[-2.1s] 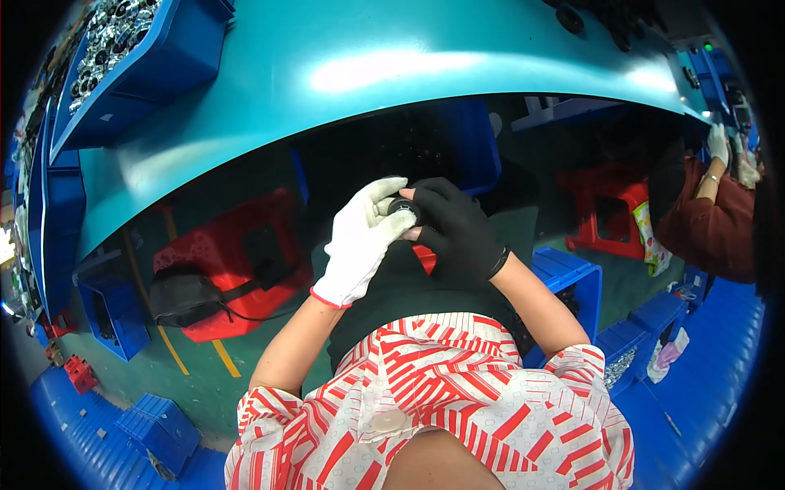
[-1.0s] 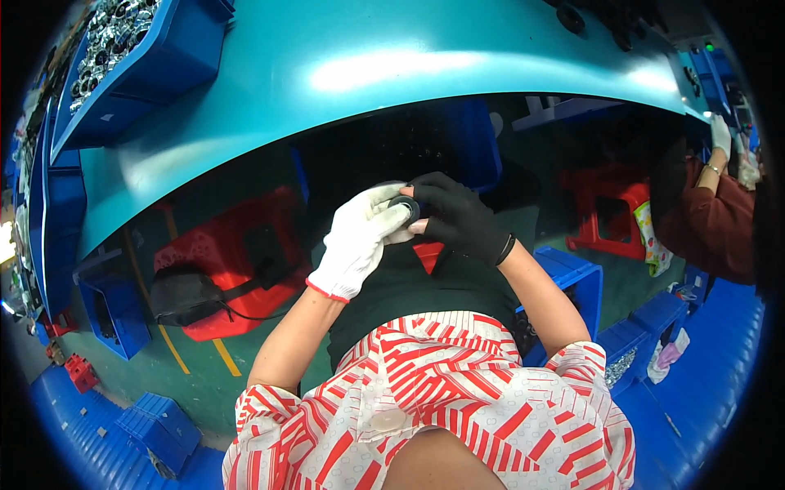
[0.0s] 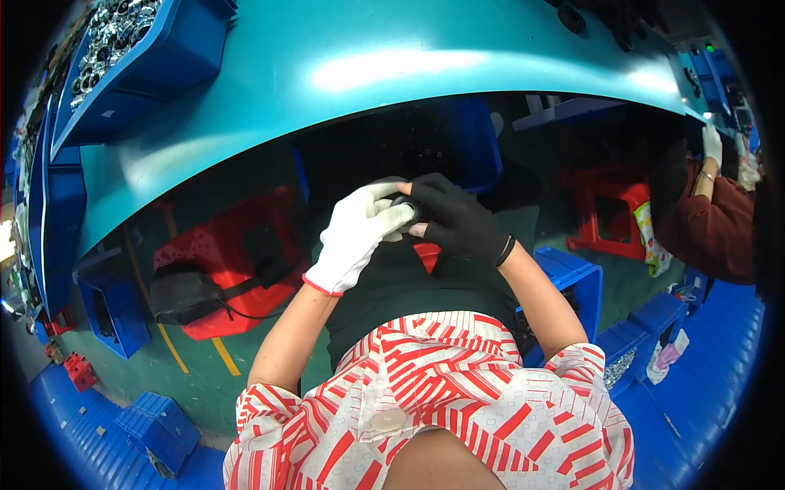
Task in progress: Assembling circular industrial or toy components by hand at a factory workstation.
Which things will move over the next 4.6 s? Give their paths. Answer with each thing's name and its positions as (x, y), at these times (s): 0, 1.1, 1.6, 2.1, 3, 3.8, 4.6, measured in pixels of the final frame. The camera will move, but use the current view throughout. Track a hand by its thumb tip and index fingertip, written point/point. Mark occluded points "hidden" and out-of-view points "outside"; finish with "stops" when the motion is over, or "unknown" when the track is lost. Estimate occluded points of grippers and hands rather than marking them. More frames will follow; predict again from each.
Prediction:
black toy wheel with chrome hub: (404, 211) (407, 207) (407, 217) (408, 212) (419, 206) (407, 208) (406, 216)
left hand: (405, 205)/(401, 186) (400, 208)/(391, 178) (414, 230)/(404, 182) (409, 213)/(408, 185) (429, 234)/(413, 176) (408, 219)/(399, 190) (401, 213)/(402, 192)
right hand: (416, 231)/(404, 189) (422, 220)/(415, 185) (420, 213)/(410, 208) (413, 235)/(406, 192) (445, 196)/(414, 207) (424, 209)/(413, 197) (420, 208)/(410, 201)

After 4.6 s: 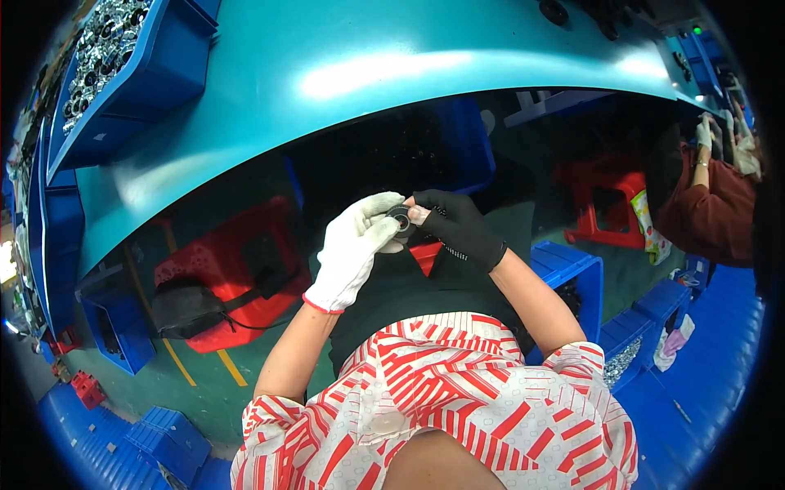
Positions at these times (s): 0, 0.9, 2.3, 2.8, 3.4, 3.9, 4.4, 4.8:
black rubber tire: hidden hidden (477, 34) (504, 21) (503, 18) (497, 15) (482, 27) (488, 47)
left hand: (394, 218)/(395, 197) (424, 200)/(425, 151) (435, 6)/(439, 4) (483, 5)/(486, 4) (484, 5)/(491, 2) (480, 2)/outside (464, 8)/(467, 3) (475, 11)/(470, 5)
right hand: (413, 212)/(403, 206) (494, 136)/(490, 121) (472, 57)/(489, 46) (497, 28)/(508, 28) (500, 29)/(508, 25) (495, 26)/(506, 24) (479, 37)/(492, 33) (492, 65)/(500, 46)

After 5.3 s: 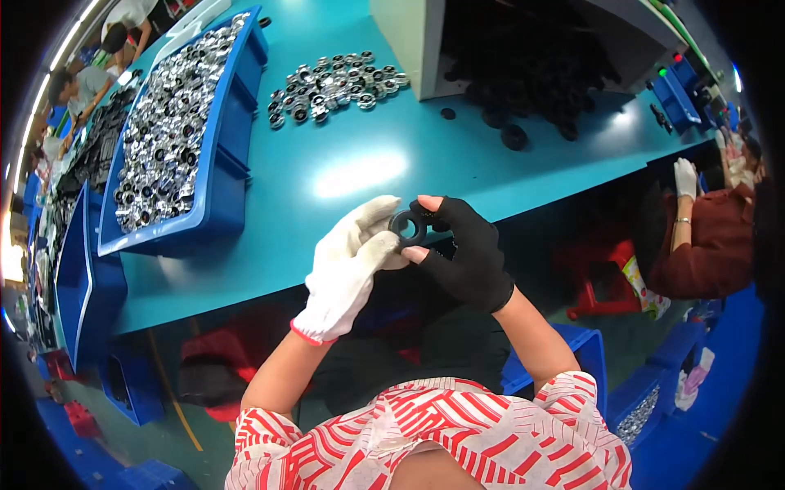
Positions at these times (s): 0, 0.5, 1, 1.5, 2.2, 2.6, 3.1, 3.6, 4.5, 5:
black rubber tire: (407, 228) (386, 245) (348, 263) (310, 248) (331, 268) (409, 308) hidden hidden hidden (411, 311)
chrome wheel hub: hidden hidden hidden hidden (393, 206) (453, 283) hidden hidden (408, 312) (425, 310)
left hand: (390, 235)/(389, 204) (374, 258)/(371, 224) (381, 272)/(363, 226) (269, 232)/(322, 195) (273, 242)/(346, 212) (374, 267)/(438, 267) (407, 280)/(431, 282) (406, 298)/(419, 290) (389, 299)/(401, 301) (393, 308)/(409, 295)
right hand: (416, 249)/(427, 197) (396, 268)/(403, 216) (378, 273)/(356, 240) (380, 111)/(380, 99) (405, 217)/(393, 191) (457, 299)/(460, 270) (418, 334)/(412, 316) (413, 323)/(409, 310) (416, 321)/(411, 307) (432, 324)/(430, 301)

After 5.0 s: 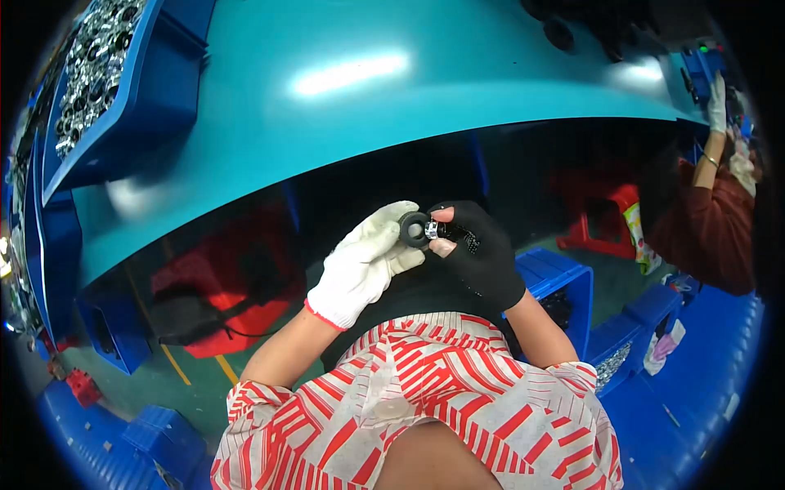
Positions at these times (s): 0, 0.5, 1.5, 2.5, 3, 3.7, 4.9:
black rubber tire: (415, 229) (403, 247) (402, 244) (383, 254) (390, 246) (404, 242) (397, 241)
chrome wheel hub: (432, 229) (419, 245) (425, 239) (408, 275) (412, 260) (409, 246) (399, 248)
left hand: (392, 224)/(412, 208) (378, 243)/(398, 223) (386, 244)/(400, 219) (390, 247)/(413, 222) (387, 240)/(410, 218) (398, 250)/(404, 219) (410, 260)/(393, 217)
right hand: (439, 247)/(440, 218) (428, 263)/(425, 232) (432, 257)/(432, 226) (416, 286)/(408, 262) (422, 273)/(416, 247) (418, 260)/(416, 235) (419, 256)/(406, 225)

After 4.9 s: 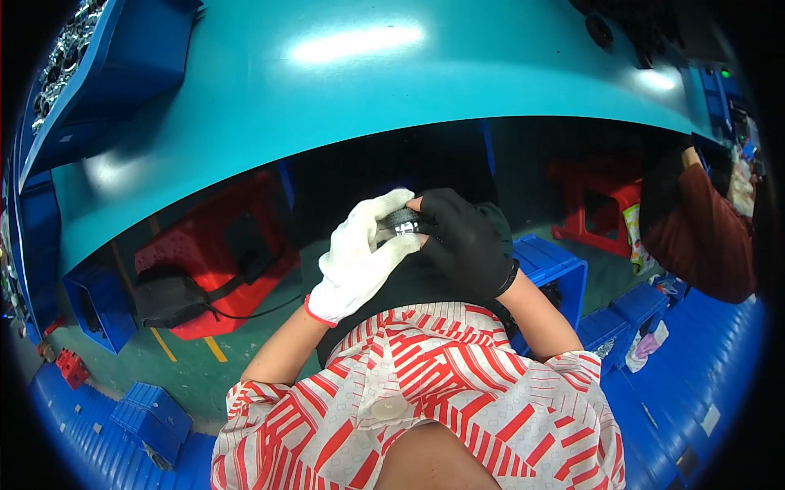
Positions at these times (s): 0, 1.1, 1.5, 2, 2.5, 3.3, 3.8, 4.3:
chrome wheel hub: (406, 228) (398, 210) (396, 215) (402, 211) (394, 217) stops
left hand: (417, 242)/(401, 194) (399, 211)/(405, 202) (406, 218)/(405, 206) (402, 214)/(396, 190) (405, 221)/(404, 194) (406, 224)/(393, 189) (402, 223)/(391, 184) (402, 222)/(402, 210)
right hand: (426, 237)/(416, 203) (415, 227)/(405, 194) (412, 230)/(408, 198) (413, 228)/(415, 196) (404, 237)/(408, 202) (401, 239)/(399, 201) (405, 246)/(399, 204) (399, 245)/(399, 202)

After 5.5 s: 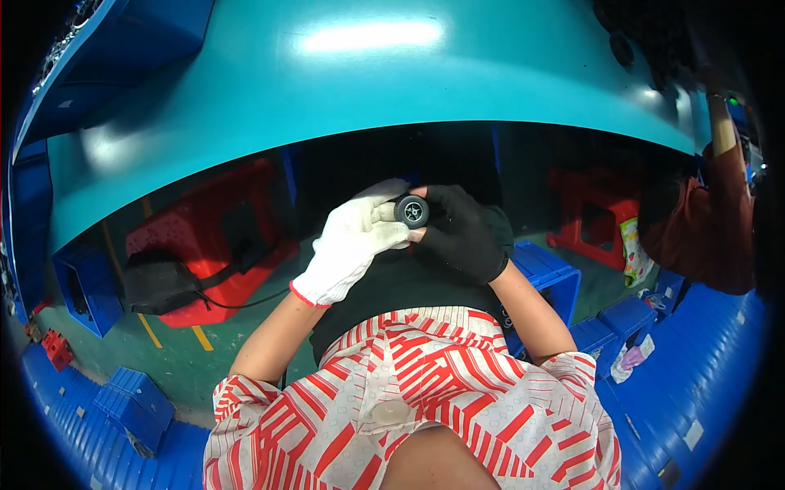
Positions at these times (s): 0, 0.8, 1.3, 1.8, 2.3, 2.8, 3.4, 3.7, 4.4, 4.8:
black rubber tire: (412, 212) (430, 195) (408, 210) hidden hidden hidden hidden hidden hidden hidden
chrome wheel hub: (412, 212) (430, 197) (408, 210) hidden hidden hidden hidden hidden hidden hidden
black rubber tire: hidden hidden hidden hidden hidden (563, 55) (421, 197) (419, 195) (397, 213) (409, 204)
left hand: (407, 227)/(403, 194) (378, 200)/(371, 171) (392, 216)/(394, 187) (368, 209)/(378, 174) (387, 100)/(396, 45) (417, 131)/(421, 81) (396, 194)/(414, 166) (392, 196)/(412, 169) (404, 196)/(415, 167) (389, 196)/(407, 175)
right hand: (413, 235)/(419, 194) (448, 191)/(415, 198) (432, 195)/(394, 214) (452, 195)/(430, 174) unknown

